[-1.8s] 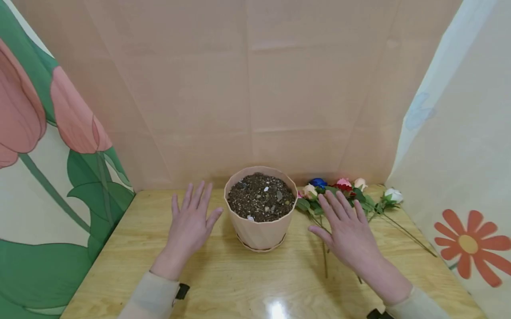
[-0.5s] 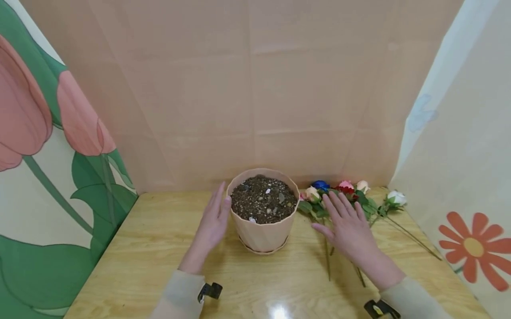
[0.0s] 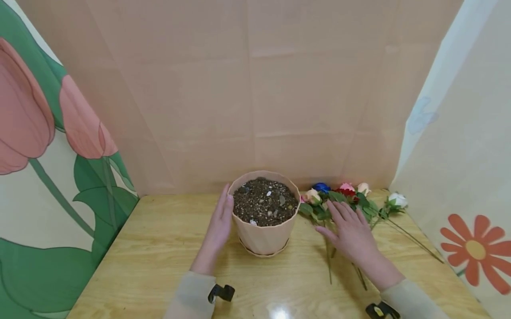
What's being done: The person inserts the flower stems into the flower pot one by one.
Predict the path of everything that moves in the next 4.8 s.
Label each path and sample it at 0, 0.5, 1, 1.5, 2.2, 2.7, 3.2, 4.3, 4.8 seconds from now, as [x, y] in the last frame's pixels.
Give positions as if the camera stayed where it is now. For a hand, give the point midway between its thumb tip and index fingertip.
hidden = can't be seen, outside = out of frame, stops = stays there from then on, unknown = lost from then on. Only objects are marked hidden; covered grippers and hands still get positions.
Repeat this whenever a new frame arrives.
bright pink rose: [312, 216] [312, 216] [312, 216] [312, 216] [312, 219] [312, 216] [319, 199] [328, 151] [313, 134]
right hand: [331, 215] [331, 219] [332, 224] [332, 228] [332, 232] [332, 229] [333, 217] [333, 174] [316, 156]

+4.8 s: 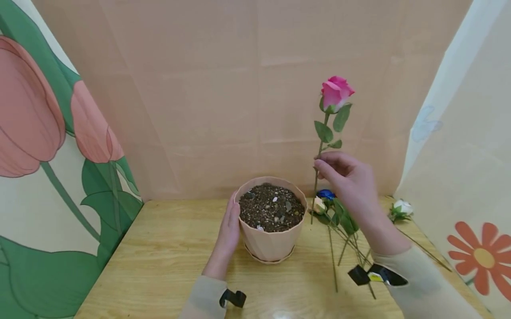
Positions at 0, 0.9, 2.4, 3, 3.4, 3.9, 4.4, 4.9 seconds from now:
bright pink rose: [323, 140] [283, 137] [261, 151] [259, 154] stops
right hand: [324, 162] [286, 156] [267, 166] [266, 170] stops

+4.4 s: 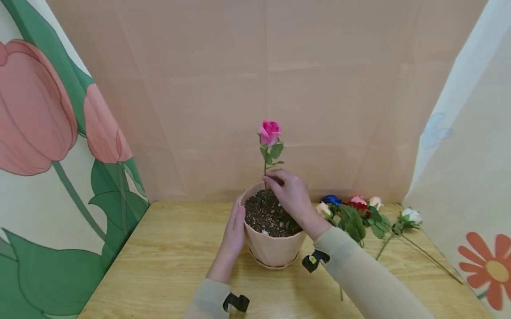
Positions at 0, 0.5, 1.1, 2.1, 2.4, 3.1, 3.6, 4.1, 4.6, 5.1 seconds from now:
right hand: [274, 177] [273, 176] [273, 179] [274, 184] [275, 181] [311, 182] [342, 202] [360, 225] [371, 241] [371, 250]

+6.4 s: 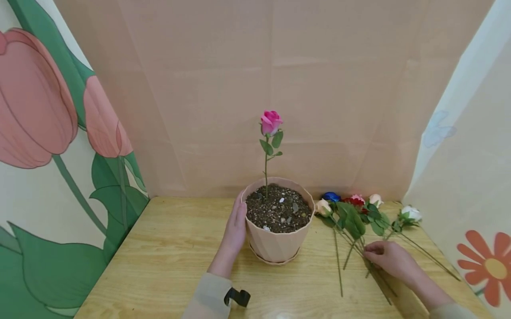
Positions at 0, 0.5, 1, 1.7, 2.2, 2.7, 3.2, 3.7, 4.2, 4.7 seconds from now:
red flower with broad leaves: [354, 221] [358, 221] [363, 211] [368, 188] [358, 171] [349, 154] [331, 139] [316, 129] [300, 130] [289, 138]
right hand: [373, 252] [377, 250] [377, 241] [372, 221] [362, 207] [355, 191] [336, 176] [318, 161] [301, 158] [291, 164]

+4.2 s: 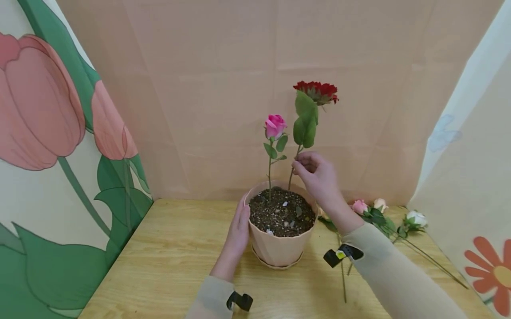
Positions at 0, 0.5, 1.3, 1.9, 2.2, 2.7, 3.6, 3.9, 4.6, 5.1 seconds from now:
red flower with broad leaves: [304, 134] [294, 142] [286, 152] stops
right hand: [304, 162] [294, 168] [290, 178] [290, 184] [290, 186] [290, 186] [292, 181] [293, 179] [331, 180] [358, 197]

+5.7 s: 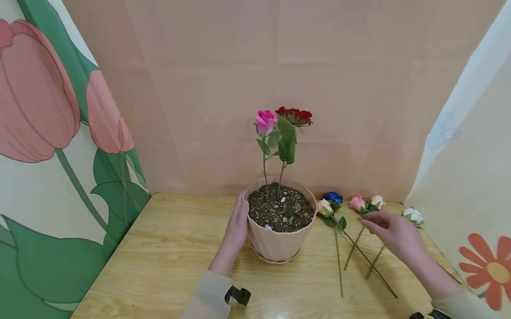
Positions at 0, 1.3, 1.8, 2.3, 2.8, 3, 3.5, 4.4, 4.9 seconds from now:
peach rose: [340, 227] [340, 227] [340, 227] [341, 227] [345, 225] [345, 220] [350, 202] [363, 166] [357, 136]
right hand: [371, 221] [372, 249] [370, 251] [370, 253] [373, 251] [373, 248] [372, 233] [369, 202] [352, 178]

